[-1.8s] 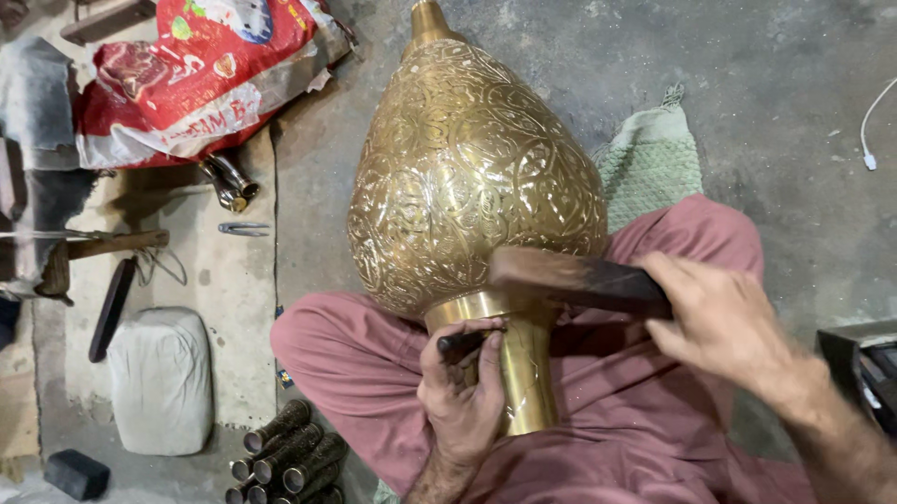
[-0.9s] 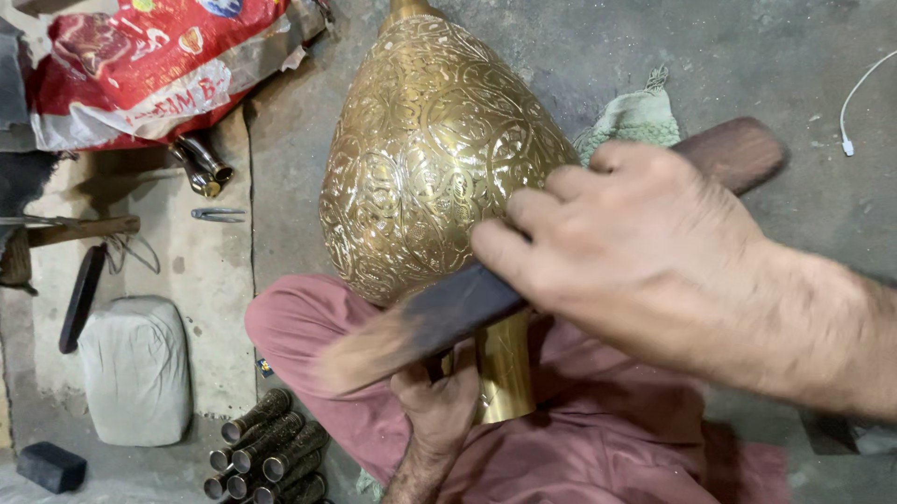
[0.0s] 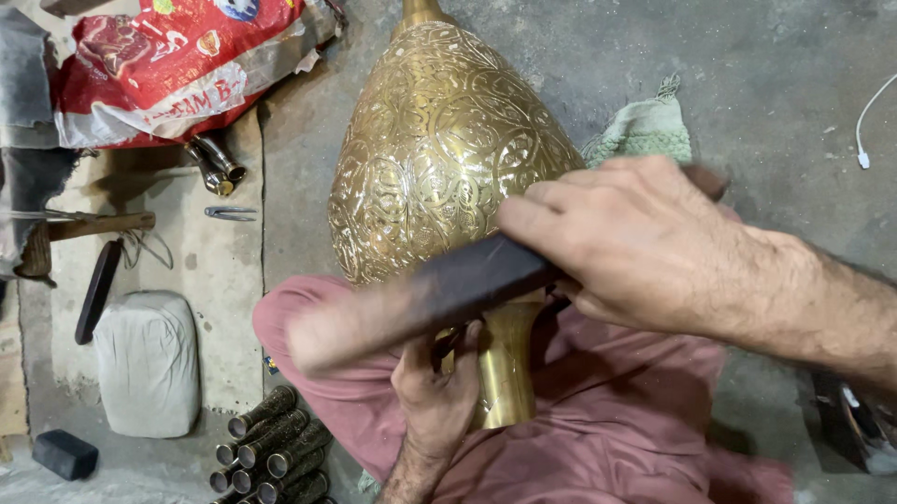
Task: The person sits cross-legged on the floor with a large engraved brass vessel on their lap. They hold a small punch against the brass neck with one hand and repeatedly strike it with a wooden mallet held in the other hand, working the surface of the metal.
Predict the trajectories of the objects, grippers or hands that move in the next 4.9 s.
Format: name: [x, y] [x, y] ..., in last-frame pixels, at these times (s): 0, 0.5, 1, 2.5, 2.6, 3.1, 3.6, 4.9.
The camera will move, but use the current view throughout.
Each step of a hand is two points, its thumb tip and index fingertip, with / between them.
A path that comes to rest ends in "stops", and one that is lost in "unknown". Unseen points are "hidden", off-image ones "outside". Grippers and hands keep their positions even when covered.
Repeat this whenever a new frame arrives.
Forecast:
wooden mallet bar: [505, 267] [518, 254] [579, 237] [564, 229] [558, 236] [580, 241] [583, 238] [575, 222]
small dark metal punch: [447, 350] [449, 336] hidden hidden hidden hidden hidden [496, 280]
large engraved brass vessel: [454, 186] [458, 187] [462, 188] [455, 179] [455, 178] [459, 177] [463, 174] [465, 168]
left hand: [472, 334]/[455, 317] [469, 329]/[452, 313] [482, 330]/[473, 306] [482, 321]/[470, 288] [489, 317]/[472, 300] [482, 331]/[483, 297] [495, 320]/[489, 275] [501, 311]/[489, 263]
right hand: [554, 249]/[537, 224] [571, 246]/[553, 219] [612, 233]/[583, 211] [599, 224]/[574, 206] [600, 231]/[576, 203] [619, 230]/[587, 204] [620, 231]/[599, 210] [616, 232]/[600, 197]

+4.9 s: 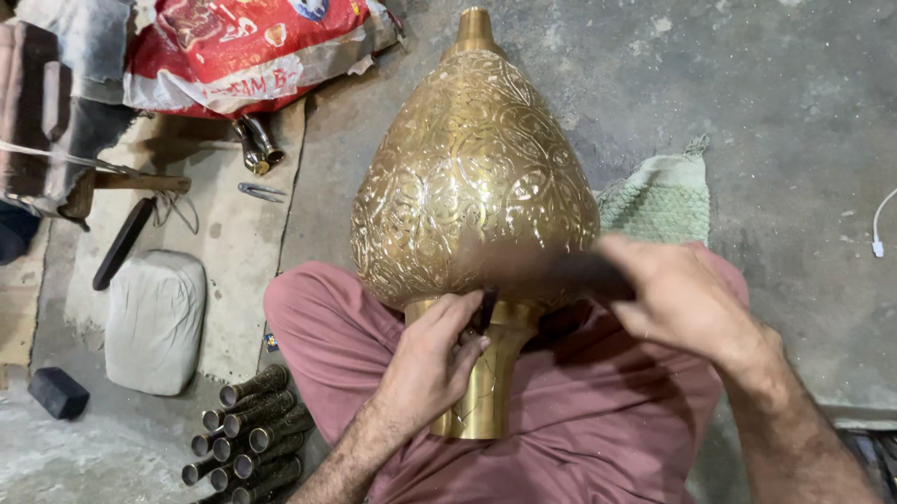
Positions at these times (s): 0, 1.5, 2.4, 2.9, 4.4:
wooden mallet bar: [568, 272] [553, 269] [550, 239] [566, 234] [534, 250]
small dark metal punch: [484, 312] [475, 320] [474, 311] [477, 314] [471, 330]
large engraved brass vessel: [474, 206] [479, 195] stops
left hand: [483, 341]/[480, 295] [483, 342]/[468, 301] [480, 339]/[465, 297] [483, 342]/[466, 297] [483, 357]/[460, 320]
right hand: [603, 288]/[594, 253] [597, 278]/[571, 243] [596, 272]/[573, 239] [600, 273]/[575, 241] [582, 284]/[558, 255]

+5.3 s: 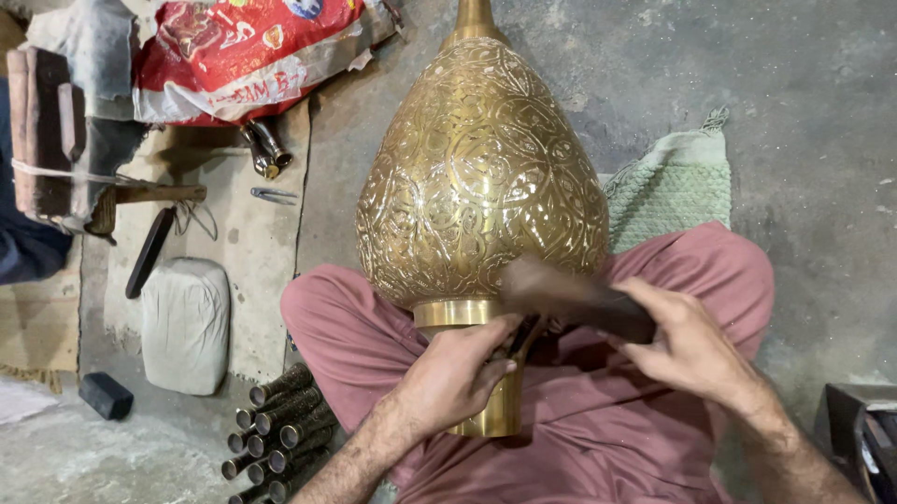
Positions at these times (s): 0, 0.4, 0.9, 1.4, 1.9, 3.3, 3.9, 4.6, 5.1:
wooden mallet bar: [584, 301] [621, 310] [611, 309] [602, 334] [647, 340] [643, 427] [684, 393] [623, 320] [563, 287]
small dark metal punch: [521, 336] [534, 338] [530, 340] [535, 353] [541, 359] [544, 395] [533, 392] [504, 354] [478, 341]
large engraved brass vessel: [482, 197] [483, 198] [483, 200] [483, 202] [485, 205] [479, 208] [473, 206] [466, 200] [462, 197]
left hand: [510, 367]/[516, 317] [518, 370]/[532, 322] [516, 372]/[530, 318] [517, 380]/[540, 336] [519, 386]/[555, 344] [511, 414]/[552, 391] [497, 409]/[543, 381] [481, 382]/[504, 339] [472, 379]/[474, 326]
right hand: [617, 342]/[608, 298] [620, 355]/[629, 311] [625, 351]/[652, 308] [611, 373]/[620, 319] [617, 387]/[627, 366] [608, 426]/[634, 406] [611, 412]/[631, 392] [616, 363]/[628, 336] [587, 324]/[582, 260]

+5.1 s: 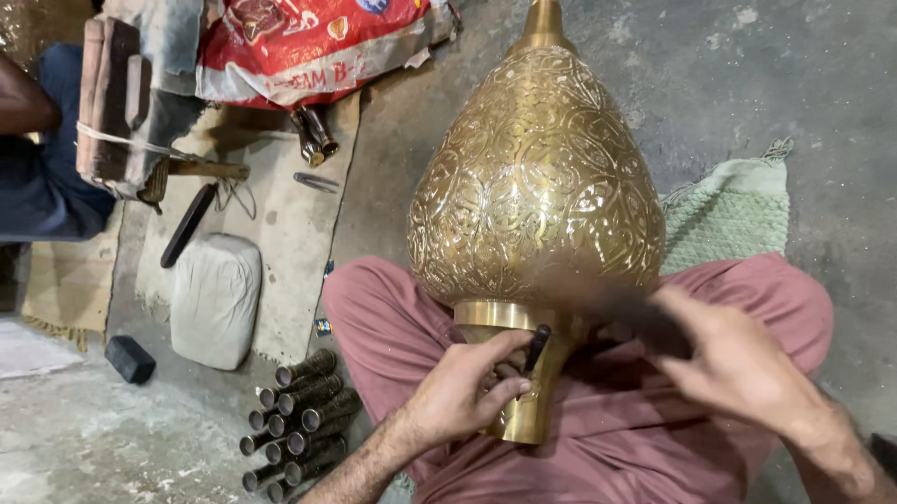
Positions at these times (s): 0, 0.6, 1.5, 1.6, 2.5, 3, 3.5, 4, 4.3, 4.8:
wooden mallet bar: [624, 305] [653, 344] [683, 380] [698, 382] [700, 366] [717, 360] [729, 369] [629, 378] [642, 338] [662, 336]
small dark metal punch: [535, 350] [556, 366] [558, 393] [559, 399] [533, 391] [531, 392] [533, 392] [519, 389] [501, 359] [538, 366]
left hand: [527, 388]/[533, 334] [540, 398]/[560, 352] [532, 420]/[568, 382] [529, 420]/[572, 386] [510, 420]/[541, 376] [509, 416]/[540, 377] [506, 416]/[541, 377] [497, 413]/[522, 377] [501, 393]/[514, 353] [518, 399]/[535, 352]
right hand: [646, 346]/[648, 280] [652, 388]/[646, 339] [666, 419]/[669, 386] [663, 419]/[672, 394] [651, 419]/[662, 392] [657, 404]/[667, 380] [653, 403]/[664, 382] [653, 398]/[666, 356] [628, 390]/[656, 341] [619, 383]/[631, 345]

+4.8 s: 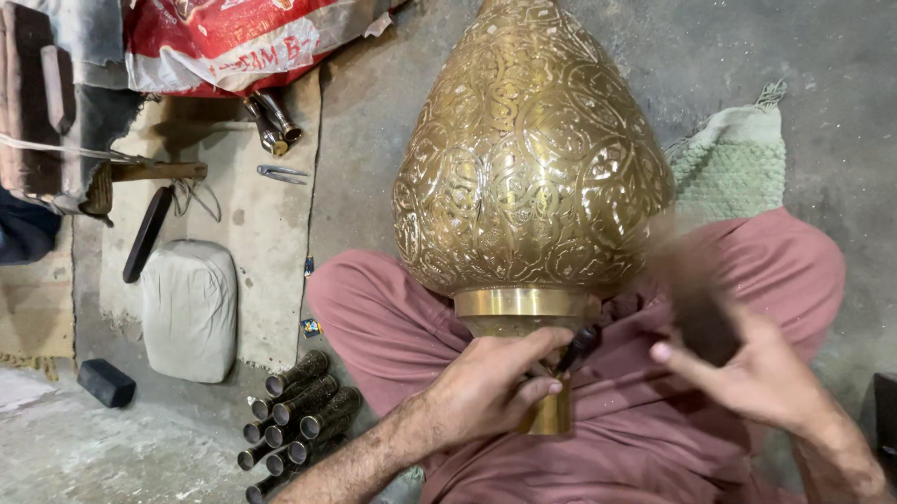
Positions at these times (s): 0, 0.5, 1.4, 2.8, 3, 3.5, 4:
wooden mallet bar: [697, 301] [783, 351] [698, 403] [770, 293] [752, 241] [727, 235] [775, 290]
small dark metal punch: [575, 351] [512, 328] [614, 393] [433, 309] [401, 311] [313, 324] [438, 327]
left hand: [556, 391]/[570, 336] [514, 363]/[517, 313] [568, 404]/[618, 383] [452, 339]/[444, 300] [420, 343]/[411, 313] [333, 337]/[307, 315] [462, 343]/[451, 322]
right hand: [655, 356]/[661, 314] [686, 362]/[709, 341] [667, 428]/[694, 409] [688, 328]/[706, 310] [687, 295]/[697, 290] [682, 275]/[681, 268] [709, 299]/[721, 297]

